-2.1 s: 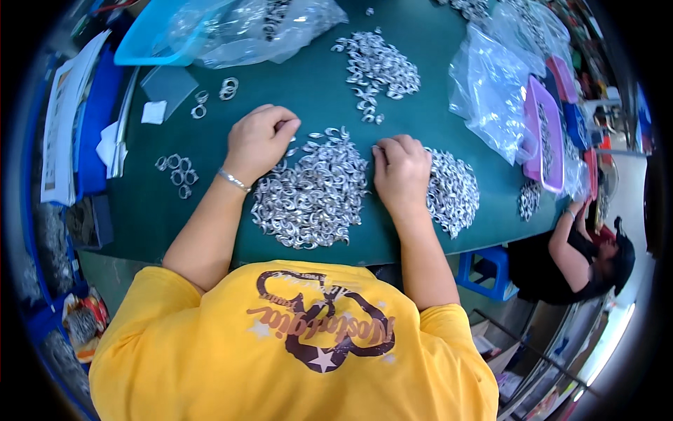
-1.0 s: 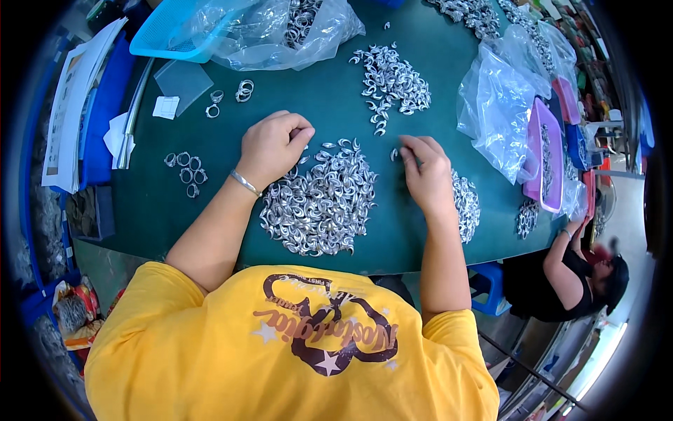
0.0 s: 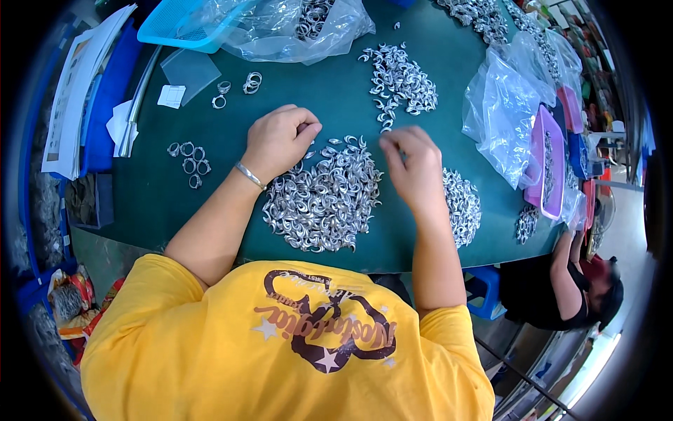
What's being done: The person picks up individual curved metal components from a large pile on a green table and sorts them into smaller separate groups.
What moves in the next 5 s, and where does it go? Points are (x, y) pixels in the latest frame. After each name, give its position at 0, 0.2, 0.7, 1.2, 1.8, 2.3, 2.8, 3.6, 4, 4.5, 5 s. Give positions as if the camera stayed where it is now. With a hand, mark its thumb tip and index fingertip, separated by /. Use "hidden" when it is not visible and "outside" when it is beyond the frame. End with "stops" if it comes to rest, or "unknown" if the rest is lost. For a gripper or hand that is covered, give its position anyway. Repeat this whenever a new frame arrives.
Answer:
right hand: (383, 144)/(384, 137) (395, 141)/(396, 137) (420, 159)/(419, 156) (390, 134)/(379, 117) (415, 144)/(414, 141) (449, 166)/(446, 162) (442, 147)/(442, 144) (440, 142)/(439, 140) (427, 143)/(427, 140) (461, 168)/(459, 165) (416, 139)/(415, 133)

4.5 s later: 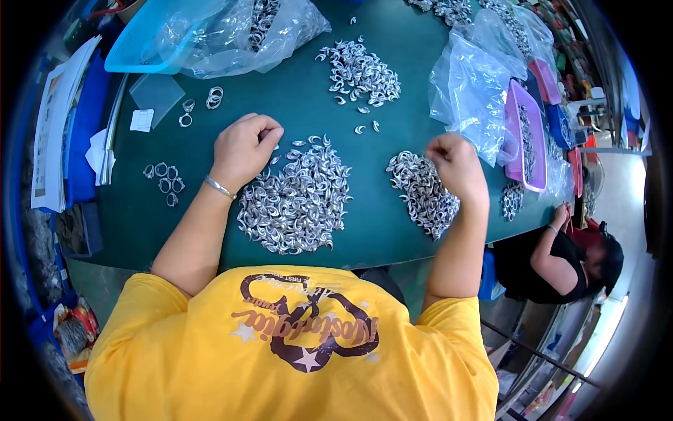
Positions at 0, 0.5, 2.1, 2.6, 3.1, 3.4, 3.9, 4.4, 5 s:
curved silver metal piece: (375, 126) (380, 134) (377, 136) (359, 139) (348, 143) hidden hidden hidden hidden
right hand: (432, 153)/(430, 151) (382, 131)/(381, 125) (378, 138)/(381, 134) (362, 143)/(368, 140) (368, 141)/(363, 134) (357, 150)/(361, 150) (371, 128)/(371, 124) (359, 141)/(367, 141) (381, 115)/(380, 110)

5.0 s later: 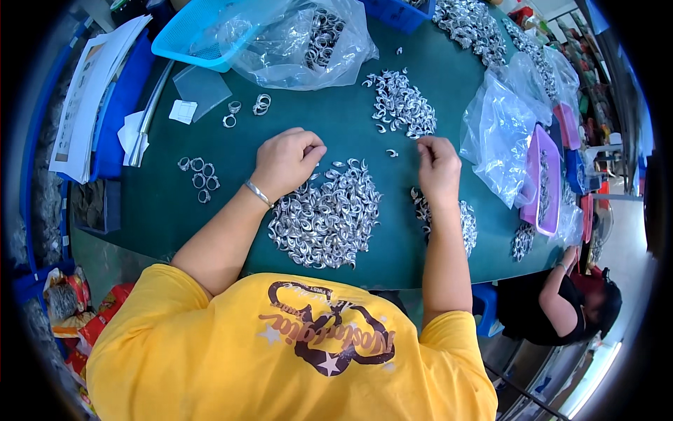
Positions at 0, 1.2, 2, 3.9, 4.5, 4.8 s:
right hand: (416, 147)/(415, 142) (388, 142)/(376, 129) (418, 170)/(416, 166) (430, 177)/(430, 176) (396, 166)/(392, 155) (422, 156)/(421, 151)

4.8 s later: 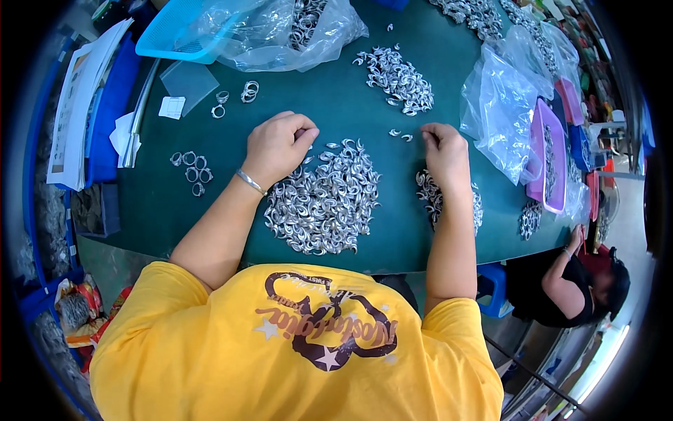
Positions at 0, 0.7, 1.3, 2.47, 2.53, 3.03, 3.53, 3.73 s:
curved silver metal piece: (394, 133) (394, 133) (402, 145) hidden hidden hidden hidden hidden
right hand: (422, 134)/(420, 129) (410, 135)/(407, 131) (403, 140)/(402, 136) (429, 137)/(416, 121) (433, 134)/(425, 122) (421, 139)/(419, 135) (401, 147)/(400, 141) (421, 148)/(417, 143)

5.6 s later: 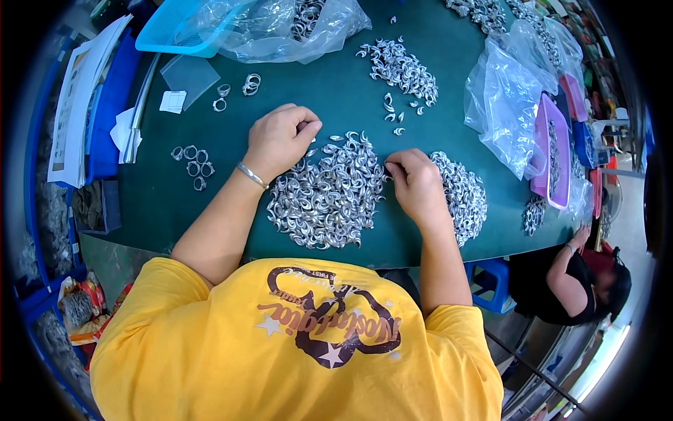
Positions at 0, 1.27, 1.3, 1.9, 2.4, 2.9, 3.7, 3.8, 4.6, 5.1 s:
right hand: (392, 166)/(391, 161) (384, 148)/(384, 143) (378, 151)/(378, 146) (424, 120)/(425, 115) (392, 119)/(391, 113) (445, 150)/(439, 148) (411, 128)/(415, 128) (399, 132)/(401, 131) (394, 126)/(396, 119) (393, 101)/(389, 96)

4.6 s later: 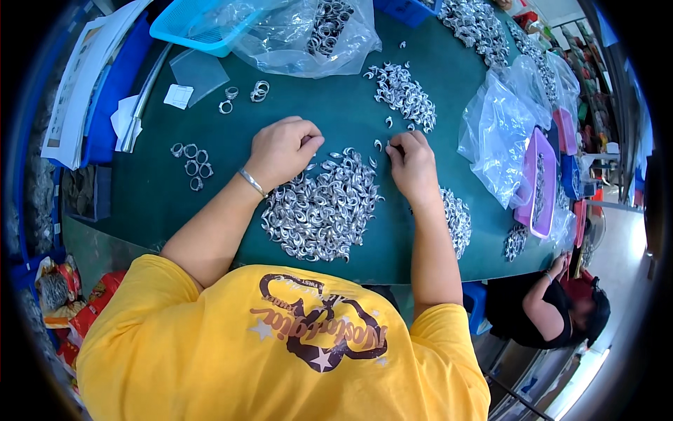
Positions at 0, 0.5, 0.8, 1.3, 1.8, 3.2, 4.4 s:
curved silver metal piece: (389, 122) (390, 120) (389, 138) hidden hidden hidden hidden
right hand: (391, 148)/(394, 142) (394, 125)/(390, 119) (414, 134)/(408, 129) (389, 141)/(389, 135) (410, 134)/(409, 128) (390, 111)/(375, 89) (425, 160)/(425, 157)

